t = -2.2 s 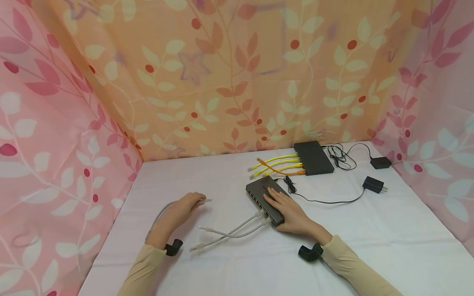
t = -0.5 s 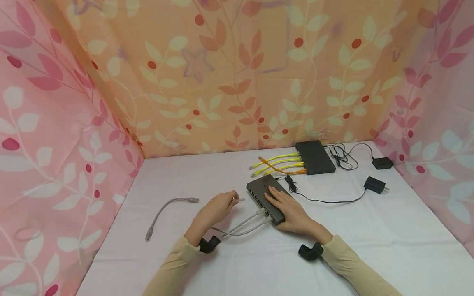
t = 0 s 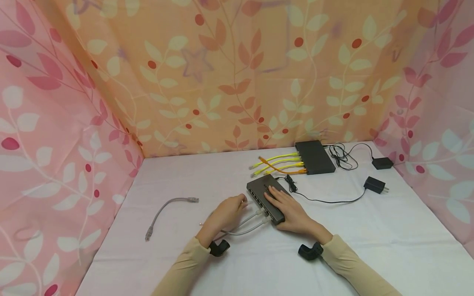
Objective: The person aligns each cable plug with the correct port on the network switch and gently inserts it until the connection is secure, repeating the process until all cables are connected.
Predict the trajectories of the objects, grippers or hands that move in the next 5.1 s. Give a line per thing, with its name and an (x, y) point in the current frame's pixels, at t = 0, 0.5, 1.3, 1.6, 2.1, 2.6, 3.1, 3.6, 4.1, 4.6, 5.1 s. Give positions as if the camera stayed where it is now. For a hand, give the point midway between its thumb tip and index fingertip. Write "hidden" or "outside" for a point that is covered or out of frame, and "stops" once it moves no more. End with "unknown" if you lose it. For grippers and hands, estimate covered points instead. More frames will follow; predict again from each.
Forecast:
light gray ethernet cable: (245, 202) (250, 203) (222, 259) (227, 230) (224, 229) (224, 227) (226, 226) (225, 228) stops
left hand: (246, 205) (250, 205) (254, 206) (253, 207) (255, 205) (255, 204) (256, 205) (256, 206) (256, 205) (253, 206) (228, 200)

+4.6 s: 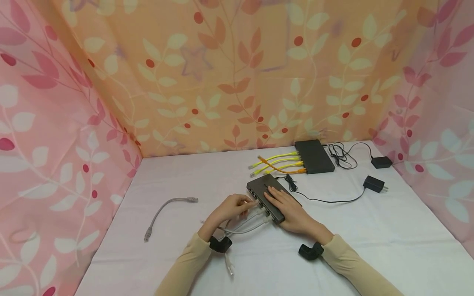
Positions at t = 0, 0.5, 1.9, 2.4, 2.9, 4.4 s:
gray ethernet cable: (163, 206) (163, 206) (193, 201) (199, 199) (209, 195) (200, 202)
left hand: (253, 206) (228, 200) (191, 201) (197, 199) (208, 197) (238, 198)

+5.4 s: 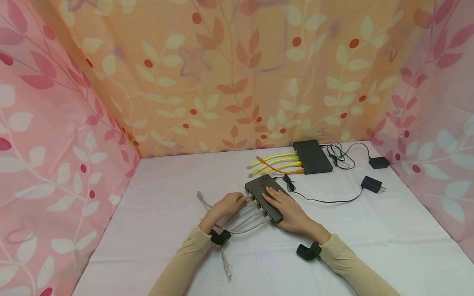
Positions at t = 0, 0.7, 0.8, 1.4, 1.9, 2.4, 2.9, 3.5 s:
gray ethernet cable: (210, 206) (209, 203) (210, 203) (210, 200) (211, 200) (212, 196) (214, 193) (218, 188)

